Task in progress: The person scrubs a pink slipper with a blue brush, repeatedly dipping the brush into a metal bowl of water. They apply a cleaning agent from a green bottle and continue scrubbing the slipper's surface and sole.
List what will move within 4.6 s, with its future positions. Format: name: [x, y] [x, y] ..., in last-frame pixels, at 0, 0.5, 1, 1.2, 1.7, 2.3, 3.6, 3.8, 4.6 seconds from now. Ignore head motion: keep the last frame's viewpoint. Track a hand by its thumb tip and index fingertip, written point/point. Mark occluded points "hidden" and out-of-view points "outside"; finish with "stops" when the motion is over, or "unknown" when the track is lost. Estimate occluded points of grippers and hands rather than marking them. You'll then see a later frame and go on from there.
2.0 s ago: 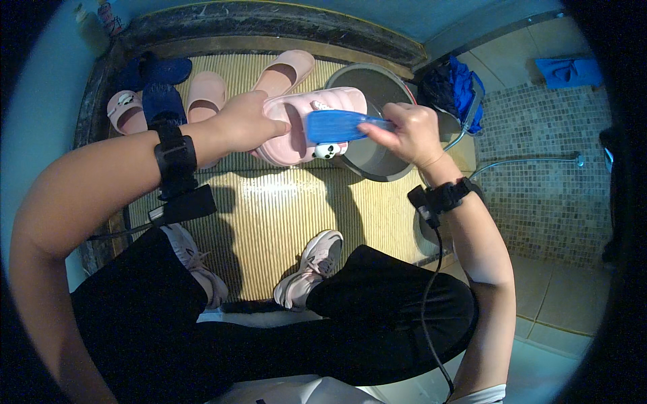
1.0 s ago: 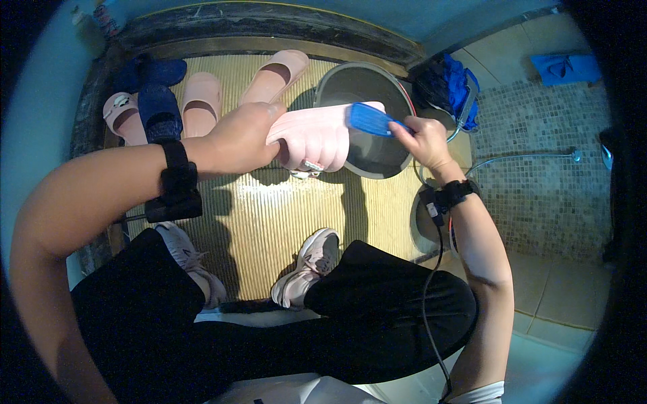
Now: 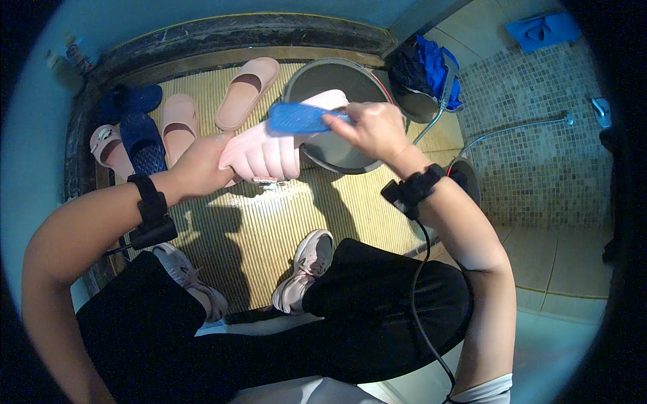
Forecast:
blue scrub brush: [308, 119] [336, 106] [319, 132] [302, 138] [307, 122] [341, 118] [325, 133] [357, 125] [352, 128]
left hand: [237, 168]/[239, 150] [235, 177]/[246, 164] [234, 144]/[232, 135] [226, 151]/[224, 139] [216, 136]/[222, 133] [226, 145]/[233, 123] [231, 146]/[241, 127] [233, 147]/[242, 127] [232, 148]/[236, 128]
right hand: [327, 124]/[355, 126] [354, 113]/[371, 129] [333, 135]/[358, 138] [309, 137]/[334, 137] [319, 124]/[349, 129] [351, 119]/[378, 123] [328, 130]/[345, 140] [379, 119]/[397, 131] [376, 127]/[393, 140]

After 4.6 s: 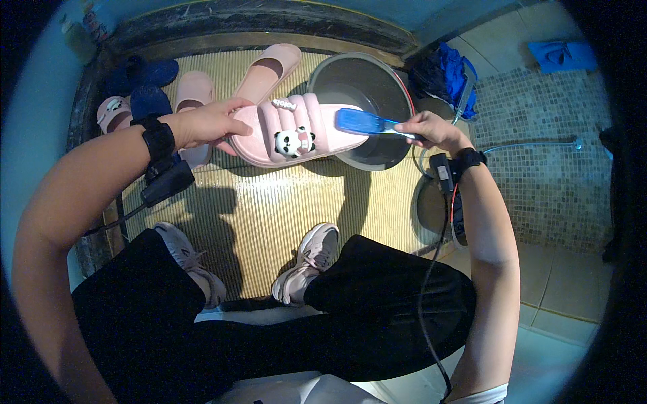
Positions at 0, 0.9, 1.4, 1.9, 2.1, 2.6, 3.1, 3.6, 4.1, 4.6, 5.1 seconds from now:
pink slipper with panda charm: [300, 129] [300, 129] [304, 122] [312, 121] [317, 114] [293, 104] [303, 95] [304, 97] [308, 95] stops
blue scrub brush: [372, 124] [341, 137] [379, 128] [379, 132] [381, 103] [325, 101] [378, 75] [368, 75] [342, 83] [349, 80] [298, 120]
left hand: [250, 131]/[255, 111] [253, 119]/[257, 107] [257, 134]/[256, 103] [258, 138]/[272, 117] [259, 136]/[263, 121] [255, 153]/[241, 142] [263, 136]/[255, 121] [261, 138]/[255, 126] [259, 133]/[255, 119] [260, 133]/[255, 120] [254, 137]/[247, 126]
right hand: [396, 127]/[410, 141] [348, 137]/[364, 150] [401, 134]/[417, 147] [390, 150]/[389, 153] [385, 128]/[385, 128] [325, 120]/[352, 117] [370, 81]/[393, 93] [363, 84]/[387, 99] [339, 97]/[367, 109] [347, 93]/[374, 107] [303, 137]/[333, 124]

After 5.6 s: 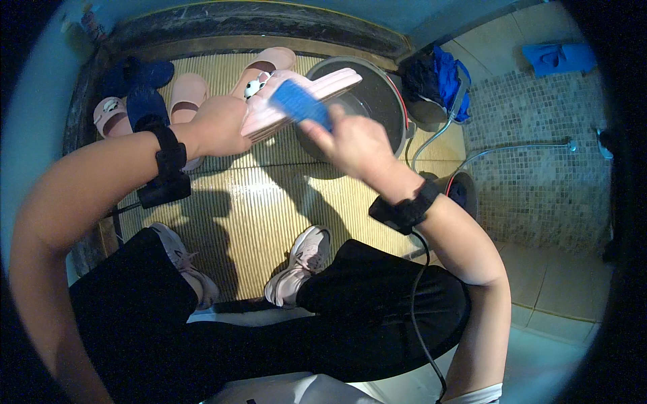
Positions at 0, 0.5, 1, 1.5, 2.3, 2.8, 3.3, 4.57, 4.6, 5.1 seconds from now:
pink slipper with panda charm: [295, 95] [289, 103] [294, 104] [299, 118] [297, 123] [286, 119] [281, 110] [302, 108] [298, 117] [300, 110]
blue scrub brush: [306, 108] [344, 86] [376, 90] [375, 96] [379, 86] [296, 99] [350, 82] [301, 113] [310, 103] [325, 96]
left hand: [243, 140]/[231, 128] [238, 142]/[227, 130] [240, 144]/[232, 128] [234, 146]/[248, 132] [258, 146]/[257, 127] [254, 139]/[251, 125] [246, 144]/[241, 125] [264, 131]/[272, 106] [263, 130]/[271, 106] [255, 125]/[267, 108]
right hand: [307, 126]/[337, 123] [341, 98]/[362, 114] [372, 96]/[387, 115] [368, 101]/[363, 126] [358, 111]/[364, 107] [323, 122]/[329, 109] [363, 110]/[370, 101] [343, 122]/[339, 111] [345, 118]/[342, 108] [352, 125]/[353, 108]

